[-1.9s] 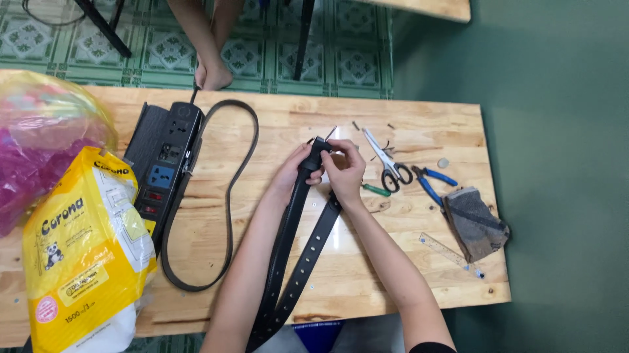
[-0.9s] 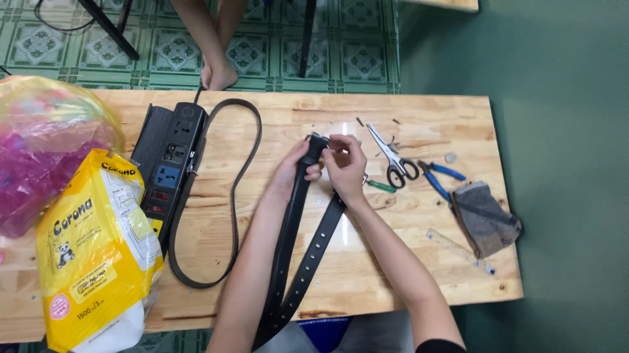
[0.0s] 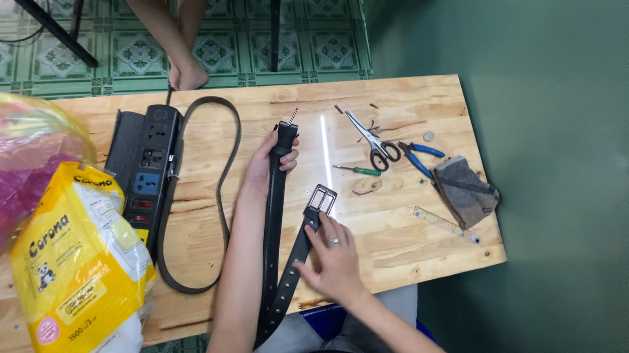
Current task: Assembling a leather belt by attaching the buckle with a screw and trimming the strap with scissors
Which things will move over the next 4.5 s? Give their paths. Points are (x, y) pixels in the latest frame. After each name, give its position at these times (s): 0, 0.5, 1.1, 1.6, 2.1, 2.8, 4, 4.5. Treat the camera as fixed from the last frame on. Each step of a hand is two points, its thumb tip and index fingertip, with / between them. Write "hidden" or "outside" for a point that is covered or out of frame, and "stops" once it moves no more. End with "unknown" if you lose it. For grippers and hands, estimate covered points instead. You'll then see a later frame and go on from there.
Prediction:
black belt with holes and silver buckle: (296, 260) (283, 238) (284, 184) (283, 195) stops
small metal screw: hidden hidden hidden hidden hidden hidden (311, 147) (293, 141)
left hand: (277, 132)/(291, 135) (249, 128)/(265, 128) (258, 126)/(276, 125) (269, 127)/(275, 129) (275, 129)/(289, 130) (276, 131)/(282, 136) (273, 129)/(276, 136) (279, 131)/(278, 138)
right hand: (292, 263)/(304, 225) (280, 206)/(295, 165) (285, 129)/(284, 79) (300, 117)/(300, 92) (397, 167)/(391, 163) (381, 164)/(379, 161) (308, 151)/(311, 147) (296, 145)/(295, 141)

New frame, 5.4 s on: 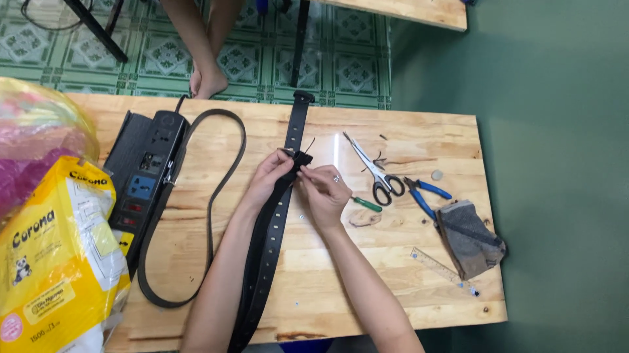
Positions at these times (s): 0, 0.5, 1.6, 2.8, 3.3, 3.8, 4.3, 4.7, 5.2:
green-handled screwdriver: (363, 202) (363, 202) (363, 202) (363, 202) (353, 203) (343, 203) (329, 195) (321, 196) (319, 197)
left hand: (290, 159)/(287, 164) (291, 160)/(289, 165) (292, 162)/(290, 166) (302, 170)/(297, 165) (294, 164)/(291, 163) (296, 165)/(293, 166) (313, 177)/(309, 176) (312, 177)/(310, 174) (307, 173)/(306, 173)
right hand: (298, 170)/(300, 171) (298, 172)/(298, 176) (302, 169)/(301, 166) (300, 171)/(306, 172) (325, 190)/(330, 182) (338, 200)/(342, 200) (323, 197)/(319, 191) (317, 192)/(313, 189) (318, 192)/(316, 189)

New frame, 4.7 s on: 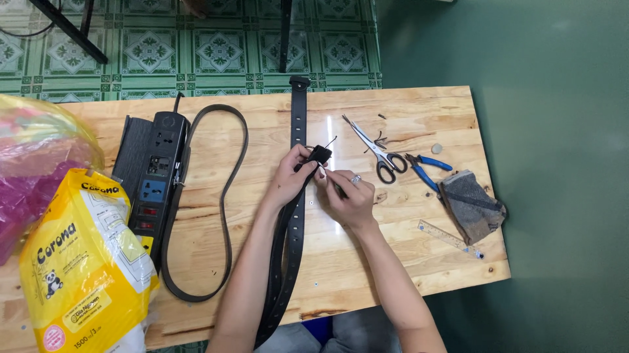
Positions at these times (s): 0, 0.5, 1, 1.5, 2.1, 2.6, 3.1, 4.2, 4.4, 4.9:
green-handled screwdriver: (333, 180) (331, 181) (329, 180) (328, 179) (316, 171) (321, 174) (328, 176) (331, 169) (327, 172) (325, 172)
left hand: (319, 162)/(317, 159) (314, 159)/(313, 159) (312, 158)/(309, 159) (316, 162)/(311, 159) (299, 161)/(294, 156) (301, 161)/(297, 155) (303, 160)/(299, 153) (300, 153)/(300, 155) (295, 150)/(299, 155) (295, 149)/(298, 154)
right hand: (326, 177)/(322, 174) (327, 177)/(325, 174) (325, 177)/(323, 175) (326, 175)/(323, 171) (315, 169)/(310, 167) (318, 167)/(313, 165) (315, 171)/(321, 171) (333, 168)/(336, 163) (326, 174)/(327, 169) (326, 175)/(317, 172)

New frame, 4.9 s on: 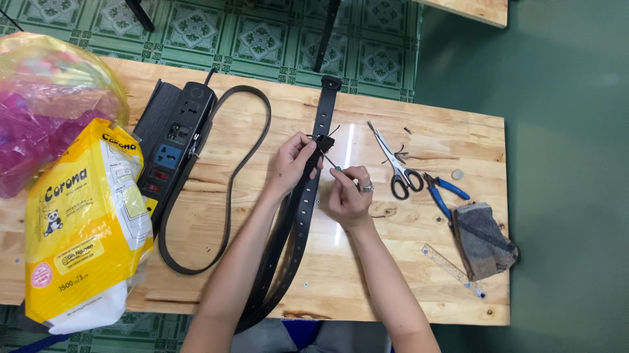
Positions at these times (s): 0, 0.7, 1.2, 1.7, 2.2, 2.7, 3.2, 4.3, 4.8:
right hand: (340, 175)/(332, 170) (341, 171)/(345, 165) (348, 170)/(347, 166) (340, 174)/(349, 165) (343, 174)/(351, 161) (352, 170)/(352, 160) (352, 170)/(352, 160) (351, 169)/(349, 163) (350, 168)/(348, 165)

